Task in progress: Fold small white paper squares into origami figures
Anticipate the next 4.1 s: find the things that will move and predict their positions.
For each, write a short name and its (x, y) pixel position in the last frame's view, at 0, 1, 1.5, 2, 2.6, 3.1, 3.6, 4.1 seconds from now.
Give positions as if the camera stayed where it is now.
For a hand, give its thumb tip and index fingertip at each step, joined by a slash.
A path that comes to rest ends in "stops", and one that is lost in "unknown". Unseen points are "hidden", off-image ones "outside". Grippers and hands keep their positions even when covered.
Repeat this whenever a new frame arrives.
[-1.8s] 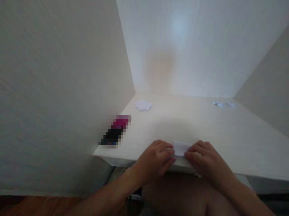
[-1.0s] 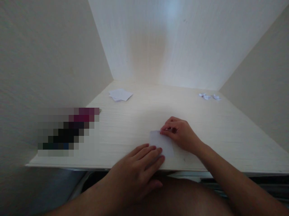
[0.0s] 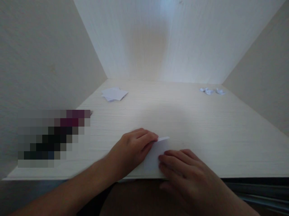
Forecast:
small white paper square: (155, 154) (165, 154) (164, 150) (162, 152) (165, 153) (162, 147) stops
left hand: (152, 142)/(158, 142) (158, 157)/(169, 149) (158, 175)/(175, 152) (152, 176)/(174, 156) (150, 166)/(171, 156) (155, 160)/(168, 149) (158, 158)/(169, 148) (158, 159)/(170, 147)
right hand: (163, 181)/(160, 173) (178, 178)/(168, 163) (181, 180)/(172, 163) (182, 174)/(173, 158) (174, 186)/(168, 166) (176, 178)/(170, 153) (176, 177)/(171, 156) (175, 174)/(170, 155)

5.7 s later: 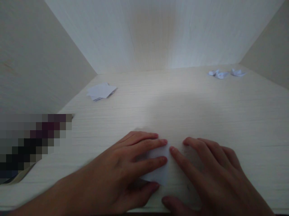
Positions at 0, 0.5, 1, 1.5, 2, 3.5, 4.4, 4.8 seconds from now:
left hand: (151, 181)/(169, 163) (152, 181)/(170, 162) (153, 182)/(170, 165) (154, 184)/(172, 167) (156, 181)/(174, 163) (152, 208)/(173, 161) (146, 200)/(170, 165) outside/(159, 148)
right hand: (171, 191)/(175, 152) (170, 192)/(175, 152) (178, 201)/(175, 184) (175, 191)/(172, 179) (177, 196)/(171, 158) (181, 183)/(167, 158) (181, 181)/(166, 158) (181, 179)/(166, 159)

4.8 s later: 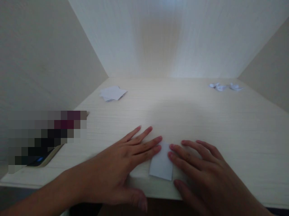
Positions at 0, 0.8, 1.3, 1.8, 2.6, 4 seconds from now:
left hand: (142, 211)/(163, 147) (148, 190)/(163, 161) (148, 172)/(162, 152) (149, 168)/(162, 152) (138, 176)/(158, 164) (175, 200)/(165, 144)
right hand: (180, 174)/(168, 157) (173, 187)/(162, 156) (170, 186)/(161, 155) (158, 157)/(157, 146) (167, 166)/(156, 149) (168, 162)/(158, 144)

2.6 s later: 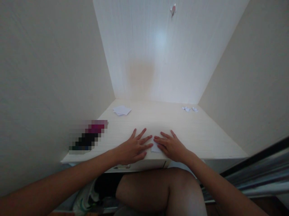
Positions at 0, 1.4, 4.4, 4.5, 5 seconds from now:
small white paper square: (157, 146) (156, 147) (157, 140) (157, 140) (155, 142)
left hand: (144, 154)/(154, 147) (162, 158)/(157, 137) unknown
right hand: (158, 147)/(153, 141) (159, 146)/(153, 138) (161, 132)/(157, 128) (159, 138)/(154, 132) (158, 143)/(151, 137)

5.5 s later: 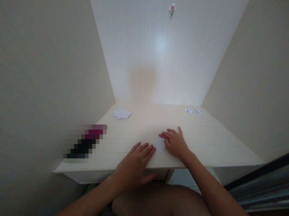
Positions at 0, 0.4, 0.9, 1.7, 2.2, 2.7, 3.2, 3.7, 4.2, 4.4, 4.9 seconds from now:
small white paper square: (160, 143) (157, 142) (162, 136) (161, 139) (161, 128) (159, 130) (155, 129) (157, 129) (157, 129) (158, 128) (160, 127)
left hand: (154, 177)/(157, 150) (154, 153)/(152, 147) (159, 142)/(158, 135) (159, 146)/(160, 136) (161, 127)/(158, 126) (161, 129)/(159, 126) (161, 130)/(158, 126) (162, 129)/(163, 130) (162, 132)/(161, 129) (160, 125)/(162, 125) (162, 128)/(162, 123)
right hand: (166, 140)/(160, 135) (163, 135)/(163, 130) unknown

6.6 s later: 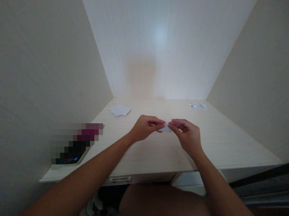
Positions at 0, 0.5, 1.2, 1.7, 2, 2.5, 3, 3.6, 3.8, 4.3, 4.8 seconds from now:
left hand: (166, 127)/(166, 125) (166, 128)/(166, 125) (165, 128)/(165, 123) (165, 127)/(165, 124) (164, 131)/(166, 122) (164, 126)/(162, 114) (165, 125)/(161, 116) stops
right hand: (170, 126)/(171, 122) (169, 127)/(168, 121) (169, 127)/(169, 124) (168, 129)/(167, 125) (166, 130)/(165, 127) (167, 127)/(166, 124) (167, 125)/(166, 122) (167, 126)/(166, 128) stops

